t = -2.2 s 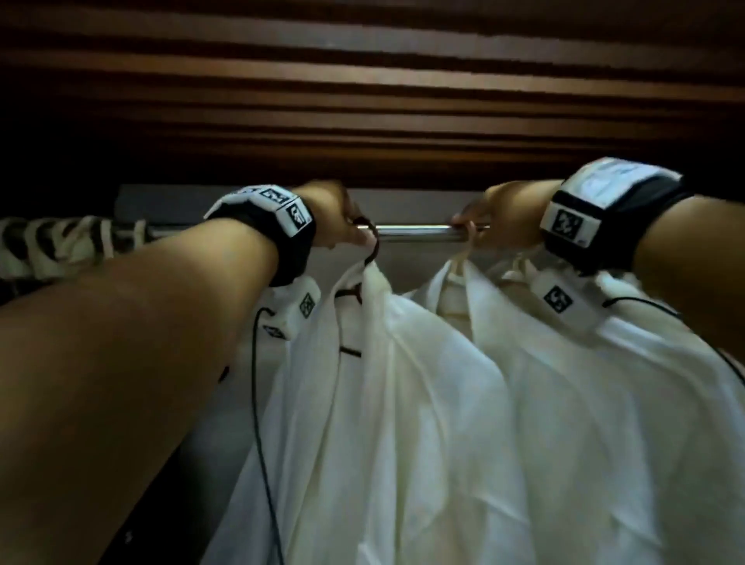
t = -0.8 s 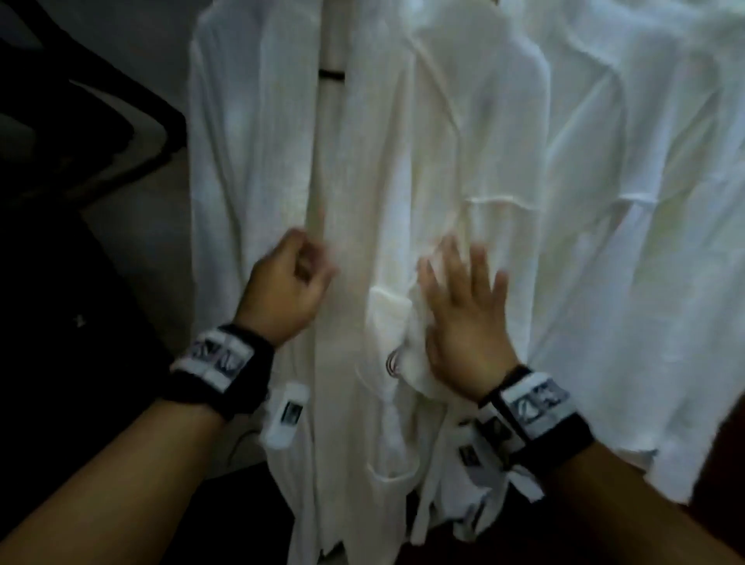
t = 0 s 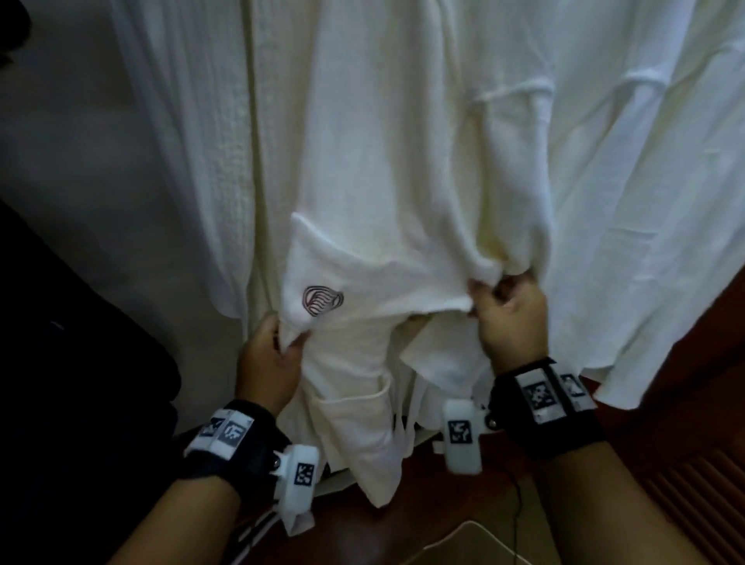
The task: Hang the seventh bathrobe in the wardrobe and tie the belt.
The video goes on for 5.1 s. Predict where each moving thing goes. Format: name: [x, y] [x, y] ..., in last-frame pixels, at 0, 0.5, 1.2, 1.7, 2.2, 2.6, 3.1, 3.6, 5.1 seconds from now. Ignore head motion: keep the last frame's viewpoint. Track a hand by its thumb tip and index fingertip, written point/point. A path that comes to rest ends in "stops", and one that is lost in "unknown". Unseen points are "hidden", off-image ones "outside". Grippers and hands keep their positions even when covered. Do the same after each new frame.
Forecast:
white bathrobe with red logo: [349, 210] [335, 232] [344, 240] [352, 249] [341, 252] [333, 238] [314, 248] [330, 251] [335, 292]
white bathrobe belt: hidden hidden hidden [409, 391] [406, 397] [298, 522] [291, 518] [285, 514] [419, 362]
left hand: [307, 331]/[300, 328] [288, 347]/[269, 351] [319, 340]/[320, 359] [362, 313]/[352, 292] [244, 300]/[199, 272] [299, 322]/[291, 327] [301, 354]/[324, 351] [311, 343]/[279, 319] [158, 424]/[153, 428]
right hand: [470, 276]/[478, 273] [391, 348]/[399, 324] [375, 356]/[392, 332] [395, 395]/[407, 365] [387, 380]/[382, 411] [342, 405]/[341, 409] [343, 378]/[345, 383] [387, 387]/[401, 402] [448, 404]/[449, 408]

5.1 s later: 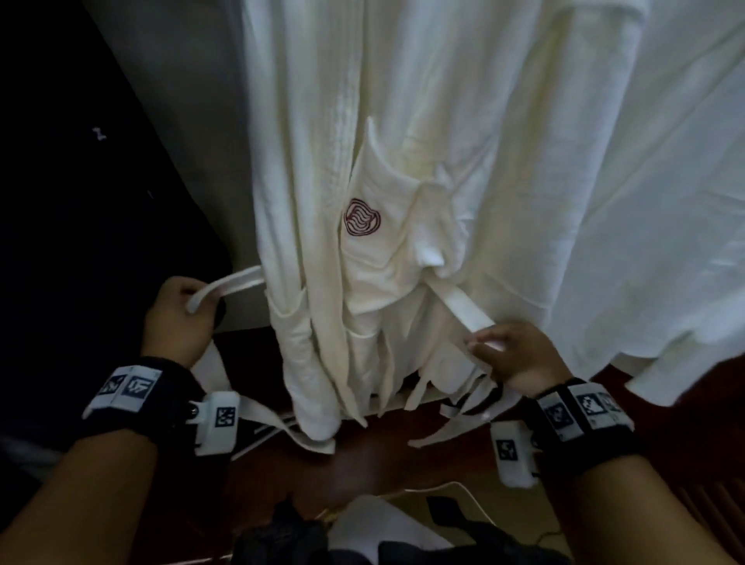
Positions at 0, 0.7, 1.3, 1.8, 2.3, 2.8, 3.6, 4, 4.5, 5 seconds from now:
white bathrobe with red logo: [390, 186] [390, 186] [378, 169] [374, 175] [334, 181] [345, 231] stops
white bathrobe belt: [448, 297] [238, 358] [290, 274] [288, 390] [337, 355] [429, 359] [374, 489] [332, 469] [280, 438] [230, 490]
left hand: [216, 289]/[211, 292] [230, 377]/[210, 369] [326, 314]/[307, 273] [292, 266]/[287, 265] [280, 294]/[269, 284] [323, 389]/[326, 379] [371, 482]/[372, 448] [311, 460]/[323, 441] [253, 462]/[272, 455] [183, 511]/[213, 499]
right hand: [466, 341]/[466, 345] [407, 378]/[411, 353] [381, 264]/[390, 251] [342, 303]/[362, 295] [316, 340]/[324, 341] [441, 409]/[425, 404] [373, 504]/[390, 475] [339, 507]/[363, 421] [314, 487]/[285, 443] [271, 422]/[275, 419]

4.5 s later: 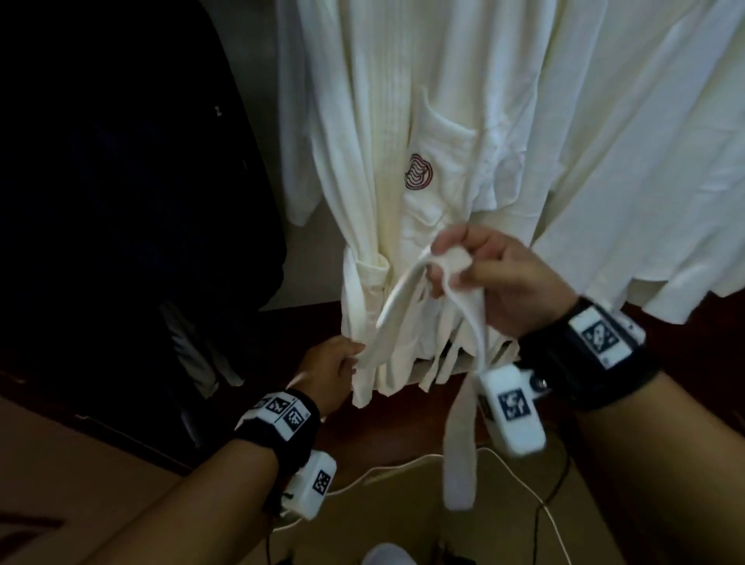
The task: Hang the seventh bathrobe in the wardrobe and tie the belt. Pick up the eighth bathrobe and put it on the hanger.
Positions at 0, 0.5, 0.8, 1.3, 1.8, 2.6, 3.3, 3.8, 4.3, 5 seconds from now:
white bathrobe with red logo: [413, 163] [413, 163] [413, 163] [413, 163] [413, 163] [413, 163] outside hidden hidden hidden
white bathrobe belt: [402, 297] [339, 371] [348, 395] [361, 391] [366, 320] [470, 199] hidden hidden hidden hidden
left hand: [350, 358]/[363, 356] [307, 385]/[325, 383] [315, 393]/[335, 391] [329, 398]/[349, 395] [331, 319]/[342, 321] [414, 83]/[424, 71] outside unknown
right hand: [452, 289]/[439, 253] [361, 330]/[360, 333] [372, 346]/[358, 347] [407, 362]/[407, 350] [389, 327]/[392, 352] [567, 138]/[571, 145] outside outside unknown

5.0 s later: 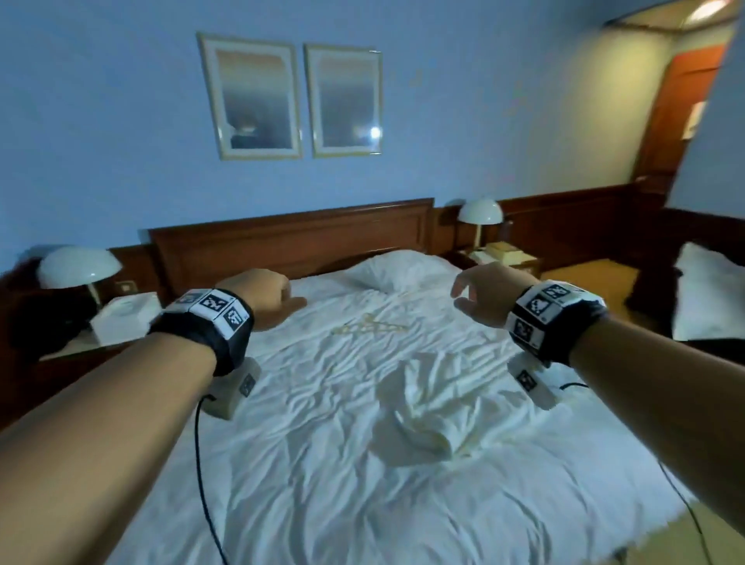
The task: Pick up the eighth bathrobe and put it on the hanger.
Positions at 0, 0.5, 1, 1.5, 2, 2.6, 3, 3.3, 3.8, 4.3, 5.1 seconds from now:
white bathrobe: [466, 396] [466, 396] [466, 396] [550, 372] [528, 369] [401, 426] [393, 412] [426, 378] [464, 347] [427, 385] [407, 370]
left hand: [308, 298]/[280, 313] [499, 356]/[487, 358] [527, 412]/[521, 414] [527, 413]/[524, 405] [509, 456]/[515, 452] [247, 471]/[242, 465] [339, 515]/[323, 513] [383, 429]/[389, 414] [413, 350]/[411, 347] [384, 375]/[376, 374] [377, 382]/[370, 367]
right hand: [453, 298]/[452, 297] [598, 351]/[597, 354] [604, 426]/[603, 425] [608, 434]/[606, 426] [587, 449]/[581, 444] [367, 489]/[359, 479] [363, 475]/[347, 470] [413, 414]/[402, 412] [443, 357]/[439, 354] [427, 384]/[418, 376] [406, 377]/[396, 359]

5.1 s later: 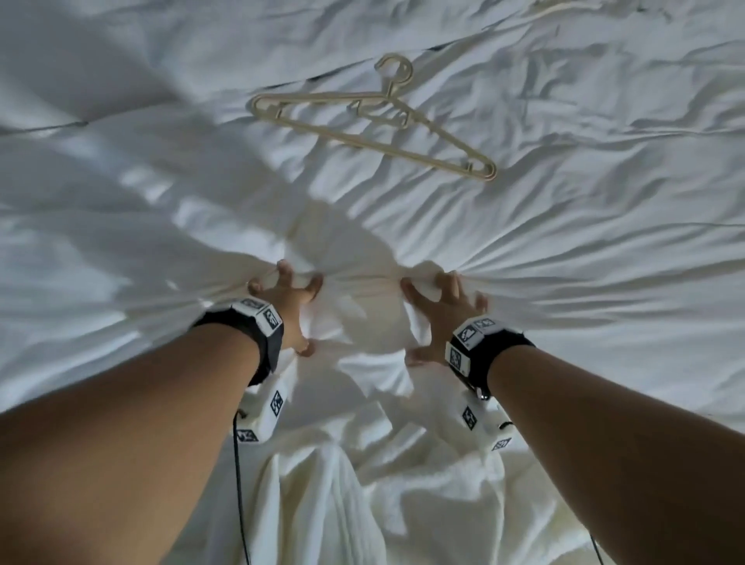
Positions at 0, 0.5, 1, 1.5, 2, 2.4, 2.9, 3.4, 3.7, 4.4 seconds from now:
white bathrobe: [384, 489] [384, 489] [384, 489] [384, 489] outside hidden hidden hidden hidden hidden
beige plastic hanger: [378, 124] [378, 124] [378, 168] [398, 286] outside hidden hidden hidden hidden hidden
left hand: [316, 353]/[322, 275] [314, 352]/[327, 261] [310, 351]/[326, 262] [313, 389]/[304, 336] outside unknown
right hand: [406, 360]/[406, 279] [400, 300]/[418, 245] [418, 265]/[429, 217] [471, 350]/[482, 348] outside unknown

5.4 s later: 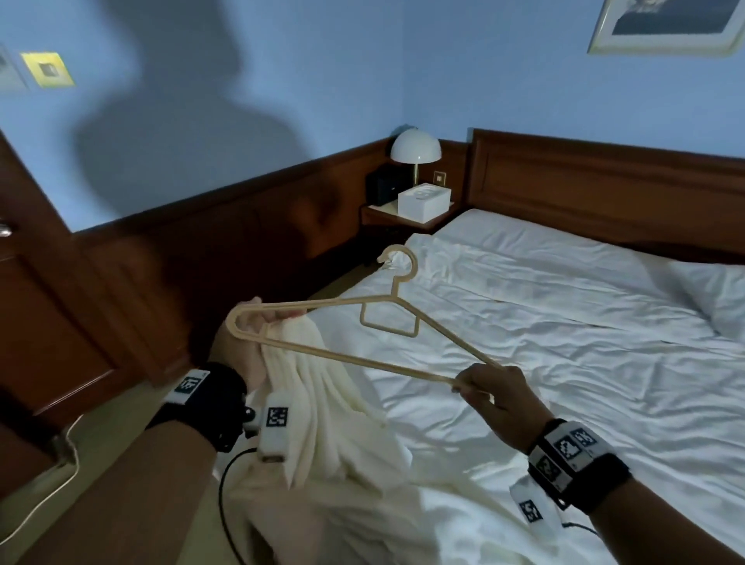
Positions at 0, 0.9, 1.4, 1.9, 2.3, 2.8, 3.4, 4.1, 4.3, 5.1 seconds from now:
white bathrobe: [343, 454] [423, 501] [405, 513] [336, 516] [285, 460] [266, 436] [242, 435] [235, 465] [230, 473] [267, 420]
beige plastic hanger: [387, 326] [439, 386] [418, 436] [330, 468] [255, 433] [221, 422] [197, 420] [203, 422] [200, 425] [201, 377]
left hand: [273, 297]/[300, 314] [351, 348]/[367, 386] [299, 402]/[314, 388] [243, 427]/[253, 428] [236, 370]/[240, 376] [221, 364]/[219, 365] [191, 372]/[182, 364] [192, 416]/[192, 408] [187, 423]/[195, 406] [180, 385]/[189, 362]
right hand: [461, 384]/[457, 391] [455, 352]/[444, 372] [406, 407]/[409, 420] [317, 440]/[326, 453] [257, 405]/[260, 421] [229, 400]/[228, 411] [200, 401]/[205, 410] [209, 395]/[207, 398] [220, 402]/[223, 389] [291, 338]/[286, 335]

